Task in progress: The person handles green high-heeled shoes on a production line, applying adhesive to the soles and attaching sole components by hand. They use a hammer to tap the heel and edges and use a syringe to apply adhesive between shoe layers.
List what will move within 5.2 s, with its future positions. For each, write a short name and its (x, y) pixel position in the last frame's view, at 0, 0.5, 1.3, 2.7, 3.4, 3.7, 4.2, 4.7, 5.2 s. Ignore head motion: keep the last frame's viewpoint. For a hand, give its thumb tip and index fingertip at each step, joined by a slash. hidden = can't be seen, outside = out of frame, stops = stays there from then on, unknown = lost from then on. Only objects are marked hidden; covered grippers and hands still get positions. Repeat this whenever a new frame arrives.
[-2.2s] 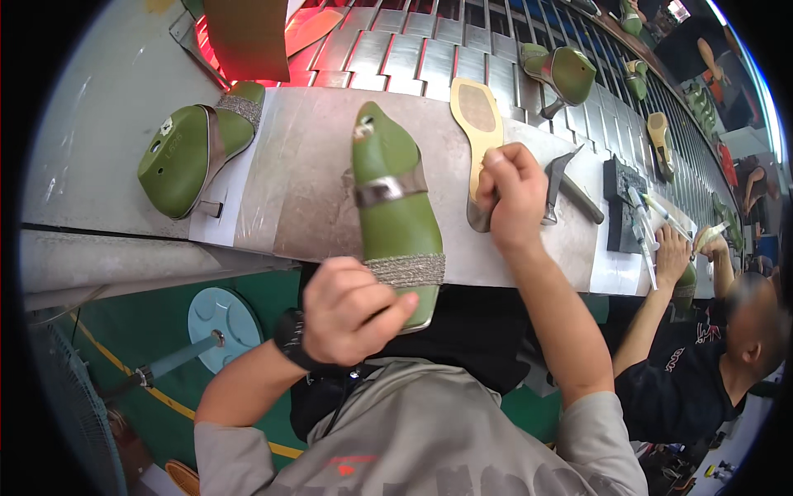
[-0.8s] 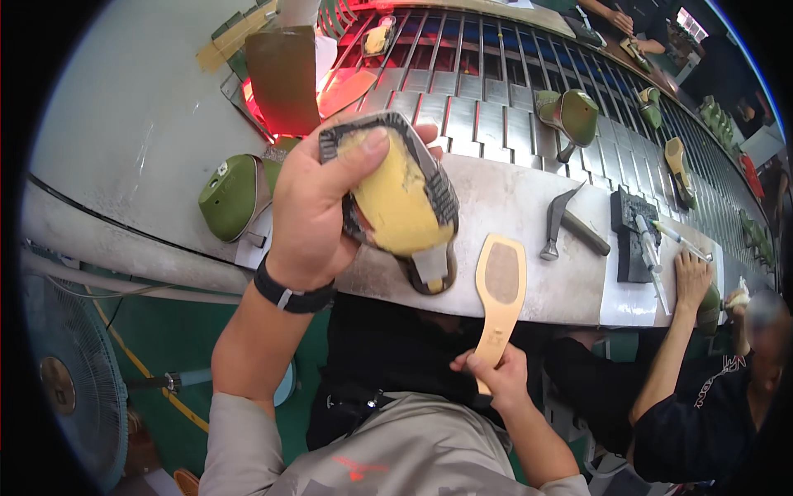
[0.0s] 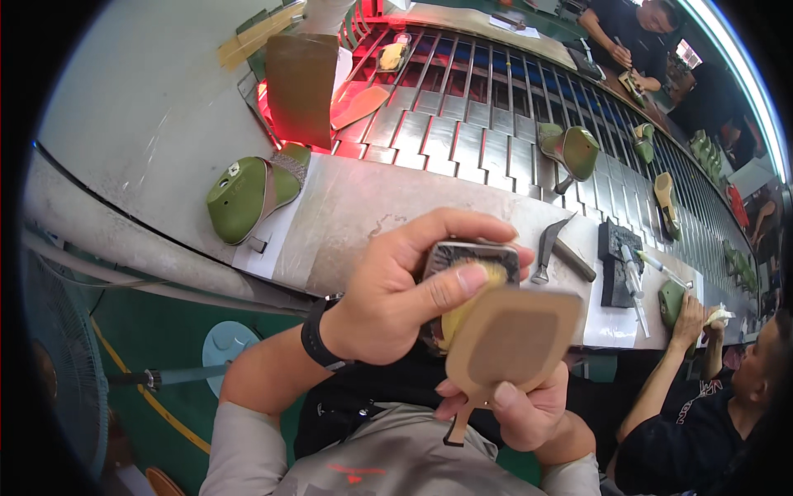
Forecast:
green shoe last with metallic straps: (463, 288) (416, 317) (421, 303) (393, 309) (415, 252) (419, 256) (419, 254) (421, 254) (431, 243)
tan sole with silver high heel: (502, 357) (466, 359) (477, 329) (386, 375) (392, 304) (405, 300) (411, 297) (416, 295) (432, 282)
left hand: (478, 266)/(502, 227) (460, 374)/(493, 276) (423, 221)/(504, 222) (370, 320)/(346, 293) (369, 298)/(361, 268) (383, 297)/(391, 271) (393, 295)/(405, 278) (395, 291)/(397, 280) (414, 278)/(407, 267)
right hand: (494, 380)/(464, 358) (470, 375)/(452, 394) (496, 334)/(459, 336) (374, 391)/(385, 392) (407, 315)/(422, 308) (430, 303)/(442, 295) (431, 303)/(440, 291) (443, 295)/(459, 287) (444, 289)/(461, 281)

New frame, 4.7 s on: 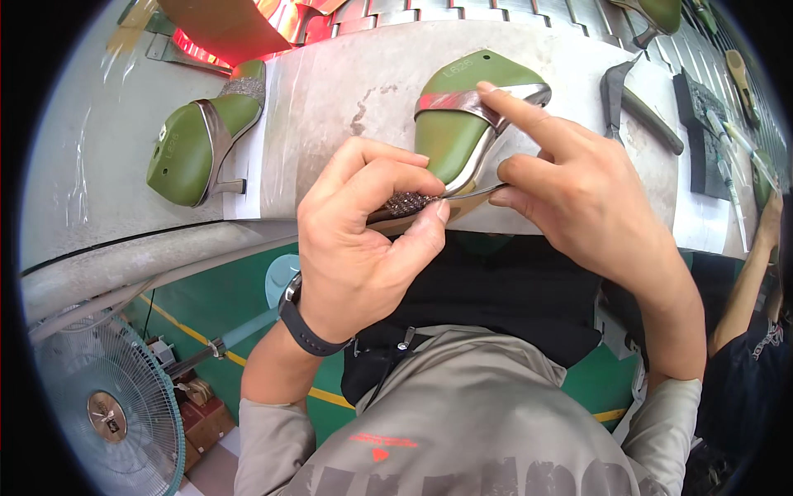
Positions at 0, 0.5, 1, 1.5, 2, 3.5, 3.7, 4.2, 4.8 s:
green shoe last with metallic straps: (461, 134) (473, 114) (445, 143) (361, 202) (360, 204) (443, 175) (435, 169) stops
tan sole with silver high heel: (466, 202) (488, 177) (486, 174) (387, 218) (386, 211) (474, 154) (463, 158) (464, 158) (469, 168)
left hand: (431, 203)/(430, 185) (457, 174)/(441, 161) (472, 69)/(475, 34) (292, 108)/(423, 116) (276, 98)/(424, 106) outside/(463, 42) (385, 4)/(461, 46) outside/(458, 39) (390, 3)/(458, 47)
right hand: (508, 193)/(532, 179) (509, 182)/(533, 169) (563, 161)/(586, 59) (412, 227)/(390, 196) (408, 195)/(386, 159) (442, 142)/(507, 145) (422, 110)/(468, 104) (428, 135)/(449, 113) (431, 158)/(452, 111)

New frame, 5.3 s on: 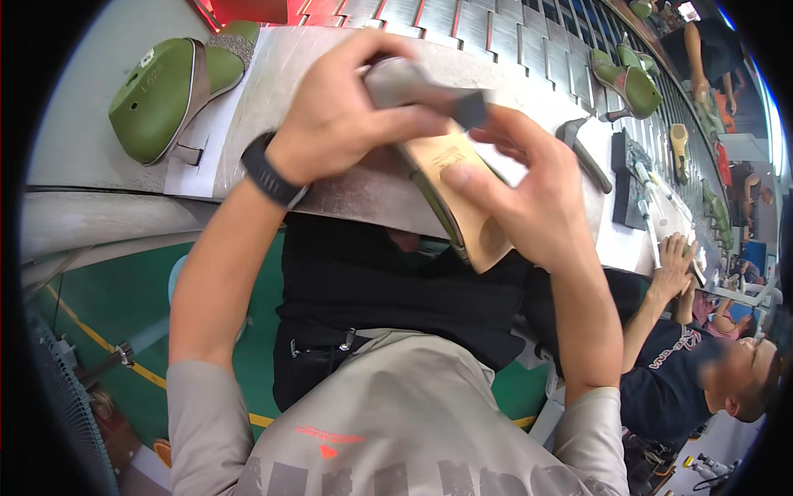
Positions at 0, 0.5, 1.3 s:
green shoe last with metallic straps: (424, 180) (431, 169) (436, 163)
tan sole with silver high heel: (451, 167) (429, 209) (424, 217)
left hand: (434, 120)/(416, 63) (401, 245)/(381, 165) (395, 207)/(392, 197)
right hand: (453, 164)/(478, 113) (446, 200)/(464, 182) (436, 206)/(465, 201)

